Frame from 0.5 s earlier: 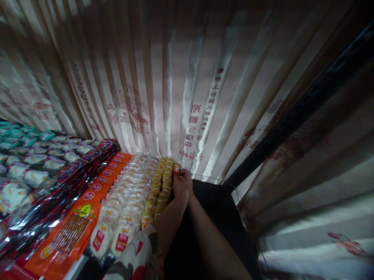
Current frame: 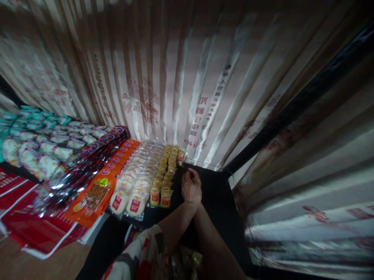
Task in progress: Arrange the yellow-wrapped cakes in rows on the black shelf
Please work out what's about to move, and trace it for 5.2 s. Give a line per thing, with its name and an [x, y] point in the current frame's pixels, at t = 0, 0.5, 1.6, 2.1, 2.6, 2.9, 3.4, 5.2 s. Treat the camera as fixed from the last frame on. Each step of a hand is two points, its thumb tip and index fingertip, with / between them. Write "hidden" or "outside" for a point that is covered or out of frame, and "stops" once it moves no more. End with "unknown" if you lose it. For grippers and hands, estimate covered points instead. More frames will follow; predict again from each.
yellow-wrapped cake: hidden hidden hidden hidden hidden [157, 261] [180, 267] [180, 163]

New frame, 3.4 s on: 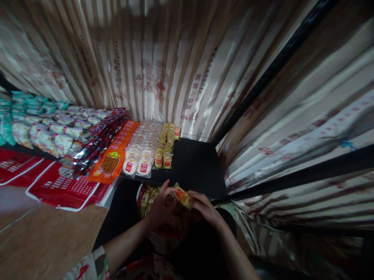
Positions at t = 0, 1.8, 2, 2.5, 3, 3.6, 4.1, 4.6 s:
yellow-wrapped cake: [182, 197] [179, 135] stops
yellow-wrapped cake: hidden hidden hidden hidden hidden hidden [177, 198] [187, 178]
right hand: [190, 201]/[185, 204] [179, 139]/[180, 138] [179, 139]/[180, 138] [183, 142]/[183, 140] [191, 177]/[187, 172] [173, 223]/[168, 213] [176, 200]/[177, 193] [188, 180]/[188, 175]

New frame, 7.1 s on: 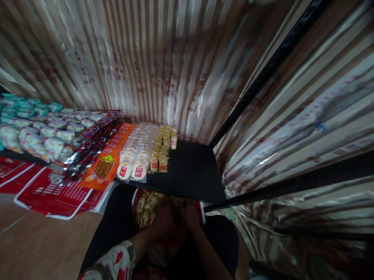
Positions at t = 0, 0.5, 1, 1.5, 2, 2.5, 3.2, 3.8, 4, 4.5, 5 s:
yellow-wrapped cake: hidden hidden [176, 201] [178, 193] [182, 182] [182, 158] [174, 148] stops
right hand: [184, 203]/[182, 200] [179, 203]/[178, 202] [182, 199]/[177, 200] [182, 191]/[184, 187] [189, 177]/[193, 174] [184, 154]/[187, 149] [175, 146]/[180, 141] [174, 146]/[176, 142] [175, 147]/[178, 144] [181, 167]/[179, 164] [167, 221]/[163, 217]

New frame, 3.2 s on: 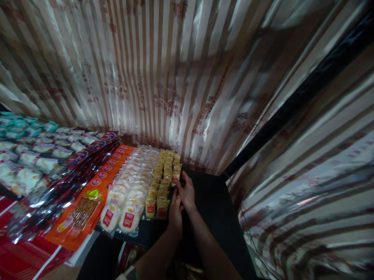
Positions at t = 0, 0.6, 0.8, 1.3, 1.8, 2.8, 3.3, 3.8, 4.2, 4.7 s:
yellow-wrapped cake: hidden hidden hidden hidden hidden [184, 260] [187, 207] [176, 184] stops
left hand: [179, 195]/[178, 187] [178, 194]/[178, 186] [177, 195]/[178, 187] [180, 234]/[188, 232] outside outside/[174, 272] [183, 236]/[184, 218] [180, 204]/[178, 194] [180, 201]/[178, 191] [180, 207]/[177, 196]
right hand: [177, 179]/[182, 172] [176, 179]/[178, 173] [177, 181]/[180, 175] [184, 216]/[182, 208] outside outside/[185, 269] [187, 215]/[190, 203] [178, 190]/[179, 179] [176, 188]/[177, 179] [178, 196]/[182, 187]

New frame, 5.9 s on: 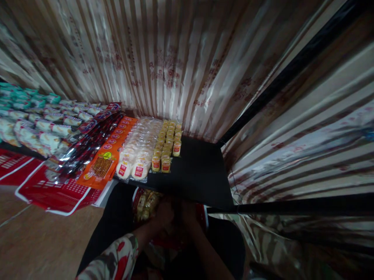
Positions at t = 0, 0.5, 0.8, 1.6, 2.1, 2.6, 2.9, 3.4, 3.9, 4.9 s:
yellow-wrapped cake: hidden [179, 208] [180, 203] [189, 174] [178, 155] stops
left hand: [171, 208]/[174, 199] [170, 210]/[174, 198] [173, 208]/[175, 199] [182, 190]/[184, 189] [182, 168]/[179, 162] [179, 166]/[178, 161] [181, 174]/[183, 168] [164, 220]/[168, 212] [162, 218]/[168, 210] [173, 201]/[181, 191]

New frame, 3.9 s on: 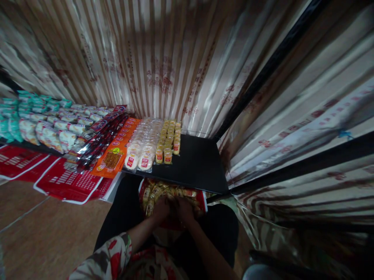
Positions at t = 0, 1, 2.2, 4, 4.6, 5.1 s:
yellow-wrapped cake: hidden [179, 186] [177, 153] stops
yellow-wrapped cake: hidden hidden hidden hidden [170, 198] [185, 201]
left hand: [167, 204]/[171, 197] [176, 184]/[182, 176] [181, 164]/[179, 157] [162, 191]/[166, 186] [163, 201]/[162, 190] [177, 203]/[178, 203]
right hand: [175, 201]/[173, 200] [182, 188]/[179, 182] [180, 156]/[180, 150] [165, 186]/[163, 189] [175, 200]/[173, 198] [188, 190]/[186, 186]

